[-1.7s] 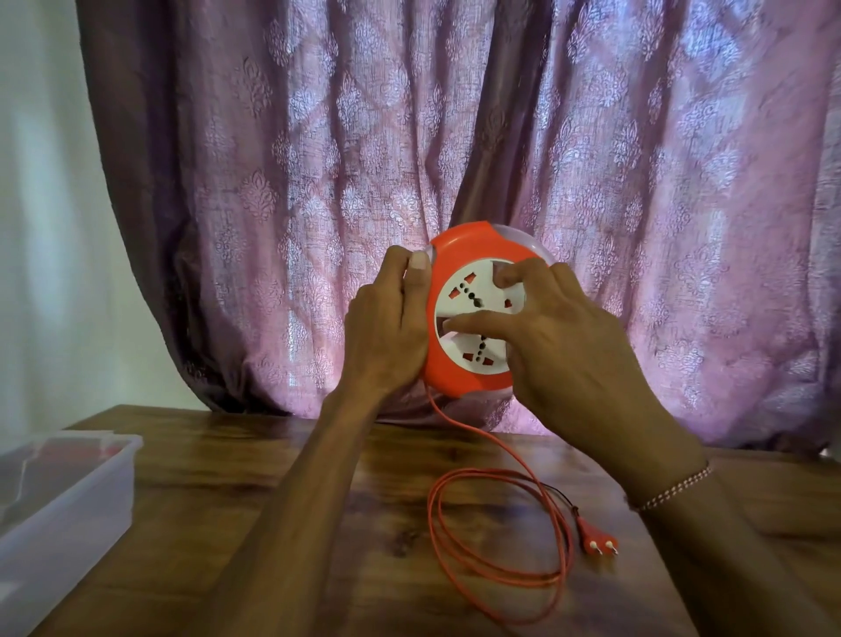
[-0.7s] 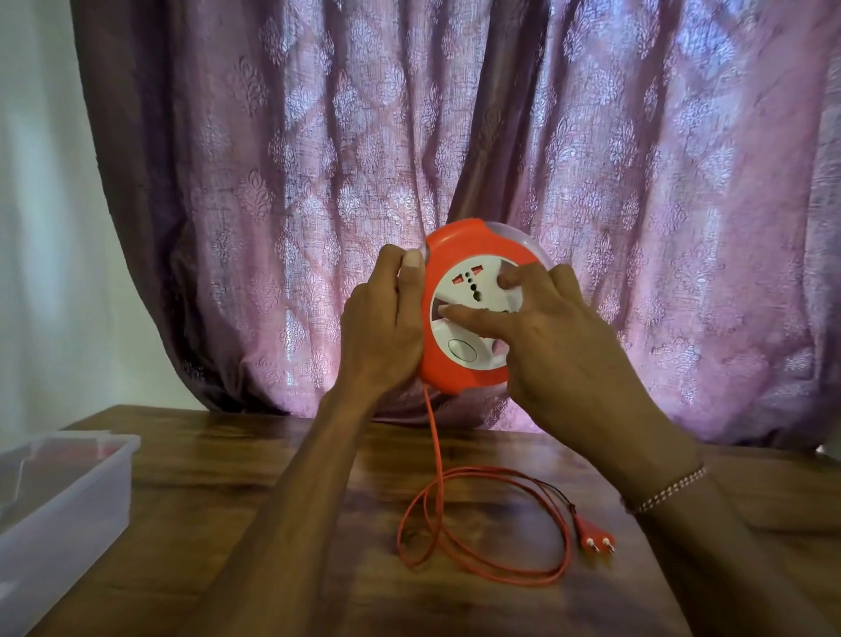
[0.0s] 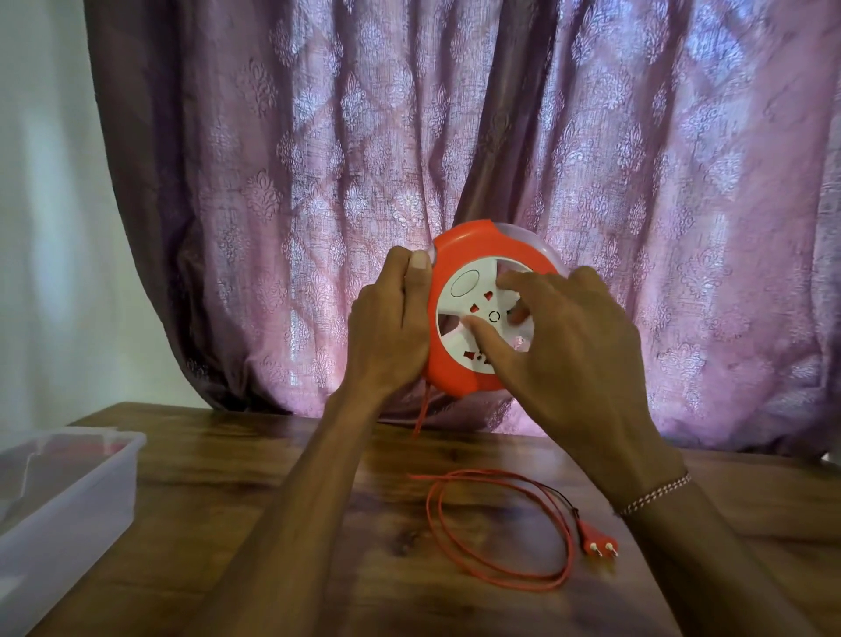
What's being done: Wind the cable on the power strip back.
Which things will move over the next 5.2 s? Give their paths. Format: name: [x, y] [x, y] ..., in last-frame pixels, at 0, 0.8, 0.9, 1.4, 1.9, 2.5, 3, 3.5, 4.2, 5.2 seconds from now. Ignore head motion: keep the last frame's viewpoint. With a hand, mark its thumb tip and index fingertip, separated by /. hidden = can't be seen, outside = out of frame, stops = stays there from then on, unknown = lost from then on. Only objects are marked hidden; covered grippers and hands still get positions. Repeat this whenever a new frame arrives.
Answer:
right hand: [475, 312]/[503, 282] [458, 323]/[497, 274] [461, 317]/[505, 275] [505, 344]/[455, 320] [465, 318]/[505, 273] [508, 348]/[452, 310] [463, 316]/[506, 273] [514, 343]/[458, 321] [467, 316]/[508, 278] [460, 324]/[499, 275]

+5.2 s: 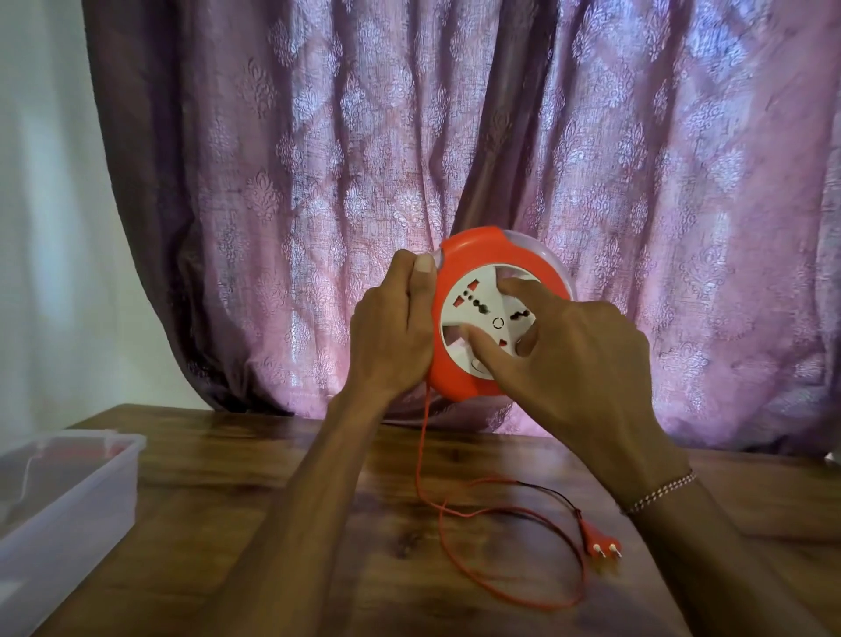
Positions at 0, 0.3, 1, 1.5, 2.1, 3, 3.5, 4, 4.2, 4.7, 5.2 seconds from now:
right hand: [461, 324]/[501, 275] [517, 328]/[473, 322] [465, 322]/[503, 273] [525, 344]/[464, 319] [462, 331]/[498, 277] [505, 352]/[456, 321] [480, 312]/[514, 285] [508, 340]/[458, 307] [467, 329]/[494, 270] [505, 321]/[491, 286] [488, 345]/[466, 291]

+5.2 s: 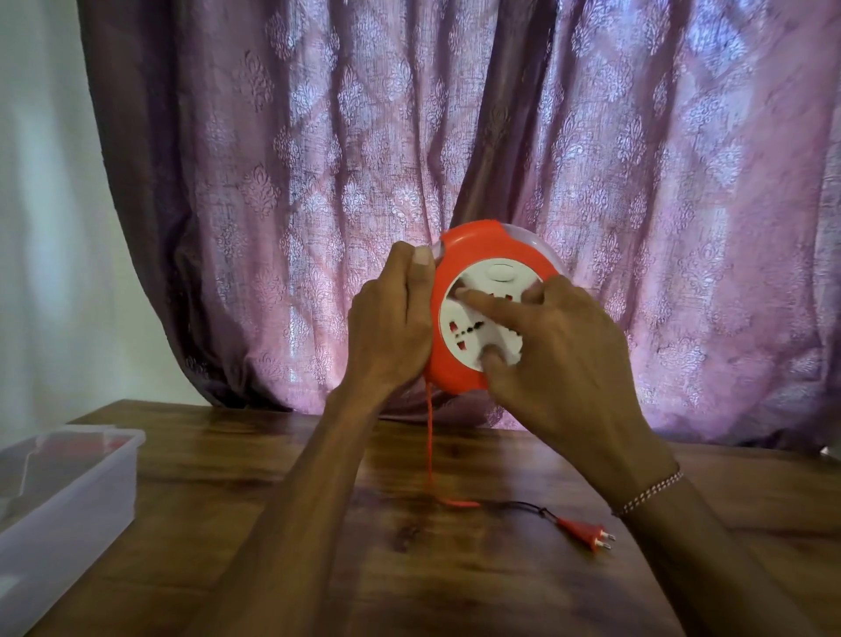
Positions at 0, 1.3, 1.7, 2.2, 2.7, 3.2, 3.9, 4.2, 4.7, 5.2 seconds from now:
round red and white power strip reel: [497, 310] [489, 316] [494, 313] [489, 309] [491, 309] [489, 312] [496, 321] [496, 319] [466, 297] [462, 335]
left hand: [422, 247]/[427, 279] [421, 252]/[425, 278] [418, 251]/[424, 281] [417, 246]/[426, 275] [413, 246]/[422, 279] [416, 245]/[422, 276] [426, 250]/[430, 278] [423, 250]/[429, 278] [379, 237]/[399, 276] [355, 283]/[376, 331]
right hand: [486, 339]/[464, 285] [489, 347]/[455, 305] [477, 316]/[494, 282] [501, 338]/[451, 302] [455, 329]/[489, 266] [507, 345]/[454, 336] [467, 352]/[469, 282] [456, 344]/[478, 273] [538, 295]/[583, 276] [464, 344]/[489, 327]

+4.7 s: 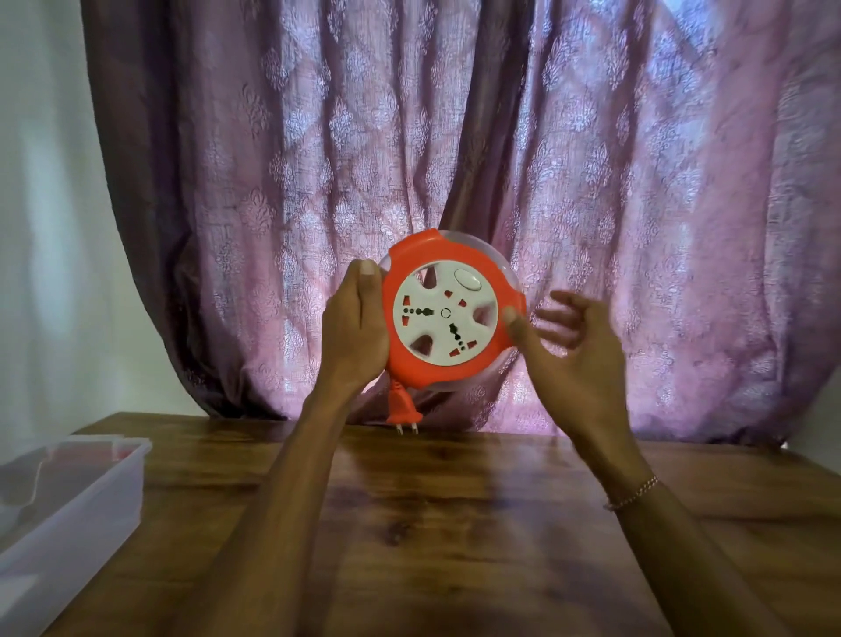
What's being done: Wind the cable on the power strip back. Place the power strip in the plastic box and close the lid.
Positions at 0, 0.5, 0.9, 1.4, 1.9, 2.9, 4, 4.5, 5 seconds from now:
round red and white power strip reel: [447, 311] [442, 344] [368, 349] [329, 379] [416, 374] [436, 521] [421, 515] stops
clear plastic box with red handles: [62, 525] [62, 525] outside [64, 520] [348, 503] [454, 537] [452, 509] stops
left hand: [369, 260]/[387, 293] [349, 301]/[368, 343] [168, 438]/[121, 444] [126, 507]/[112, 498] [352, 512]/[337, 513] [435, 556]/[422, 534] [99, 514]/[64, 477] outside outside
right hand: [507, 310]/[548, 292] [444, 354]/[466, 338] [366, 354]/[386, 334] [327, 384]/[340, 366] [420, 375]/[424, 363] [446, 526]/[445, 503] [158, 480]/[186, 441] outside [72, 413]/[145, 385]

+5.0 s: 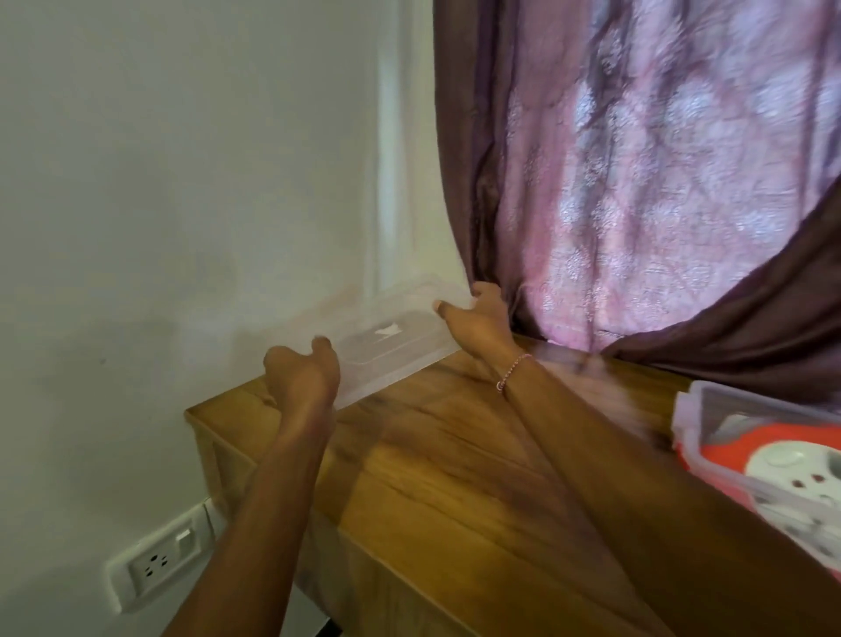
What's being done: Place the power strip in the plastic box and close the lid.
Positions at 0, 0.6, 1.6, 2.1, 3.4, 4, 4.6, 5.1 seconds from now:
round red and white power strip reel: [795, 479] [795, 479] [795, 479] [795, 479] [693, 469] [377, 387] [307, 366] [279, 363]
clear plastic box with red handles: [775, 479] [775, 479] [773, 540] [773, 542] [660, 486] [384, 404] [313, 386] [287, 382]
clear plastic lid: [384, 338] outside outside outside outside [377, 372] [300, 342] [274, 334]
left hand: [318, 339]/[289, 353] [516, 252]/[558, 270] [700, 417]/[708, 384] [701, 416]/[729, 405] [599, 389]/[603, 371] [296, 367]/[272, 363] [236, 354]/[218, 365] [207, 353]/[185, 364]
right hand: [432, 302]/[472, 287] outside outside outside outside [462, 333]/[463, 335] [378, 311]/[389, 311] [359, 300]/[363, 304]

